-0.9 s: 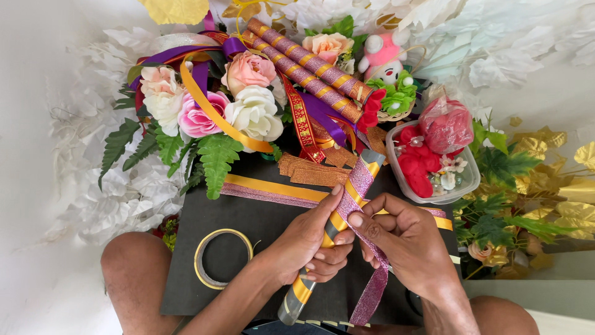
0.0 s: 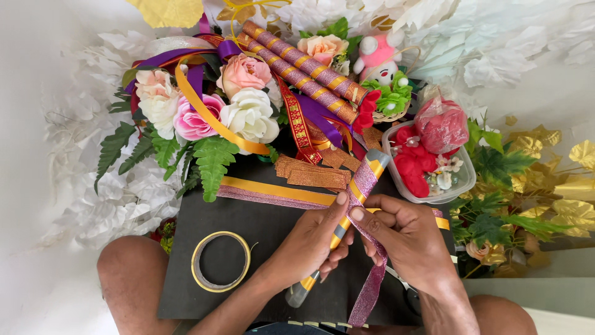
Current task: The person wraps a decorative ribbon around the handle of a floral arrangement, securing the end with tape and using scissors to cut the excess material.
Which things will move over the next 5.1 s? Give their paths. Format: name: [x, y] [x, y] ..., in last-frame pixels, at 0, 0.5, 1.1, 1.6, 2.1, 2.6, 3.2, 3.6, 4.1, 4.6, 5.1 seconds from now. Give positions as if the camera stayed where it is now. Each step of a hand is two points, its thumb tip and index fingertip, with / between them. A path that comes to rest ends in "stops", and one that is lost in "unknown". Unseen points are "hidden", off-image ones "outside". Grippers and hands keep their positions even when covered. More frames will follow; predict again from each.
gray tube with yellow spiral stripes: [338, 230] [338, 228] [333, 226] [333, 230] [331, 233] [336, 228] [331, 220] [329, 221] [330, 224] [330, 228] [337, 226]
left hand: [344, 193]/[345, 244] [344, 191]/[337, 244] [337, 183]/[333, 238] [339, 186]/[335, 243] [339, 187]/[331, 246] [343, 189]/[345, 244] [334, 183]/[332, 234] [333, 180]/[330, 233] [331, 178]/[332, 236] [335, 182]/[330, 243] [340, 186]/[347, 247]
right hand: [355, 215]/[347, 215] [352, 214]/[345, 216] [352, 215]/[359, 234] [351, 219]/[356, 234] [350, 222]/[340, 218] [351, 213]/[346, 222] [351, 215]/[356, 236] [350, 212]/[357, 235] [350, 215]/[353, 228] [349, 217]/[343, 209] [353, 218]/[343, 216]

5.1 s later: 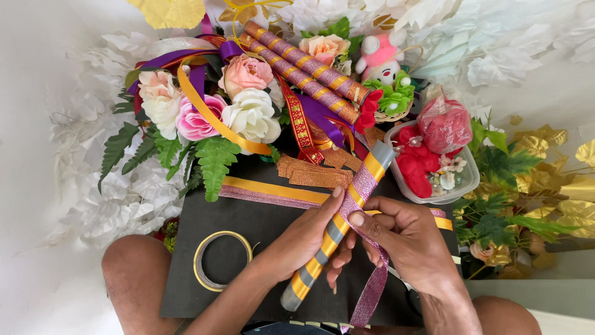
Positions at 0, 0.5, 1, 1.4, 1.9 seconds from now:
left hand: [341, 186]/[348, 247] [346, 190]/[334, 241] [335, 181]/[332, 235] [336, 181]/[333, 238] [337, 187]/[333, 245]
right hand: [354, 218]/[345, 216] [353, 211]/[345, 211] [355, 213]/[363, 229] [354, 212]/[361, 228] [354, 217]/[357, 223]

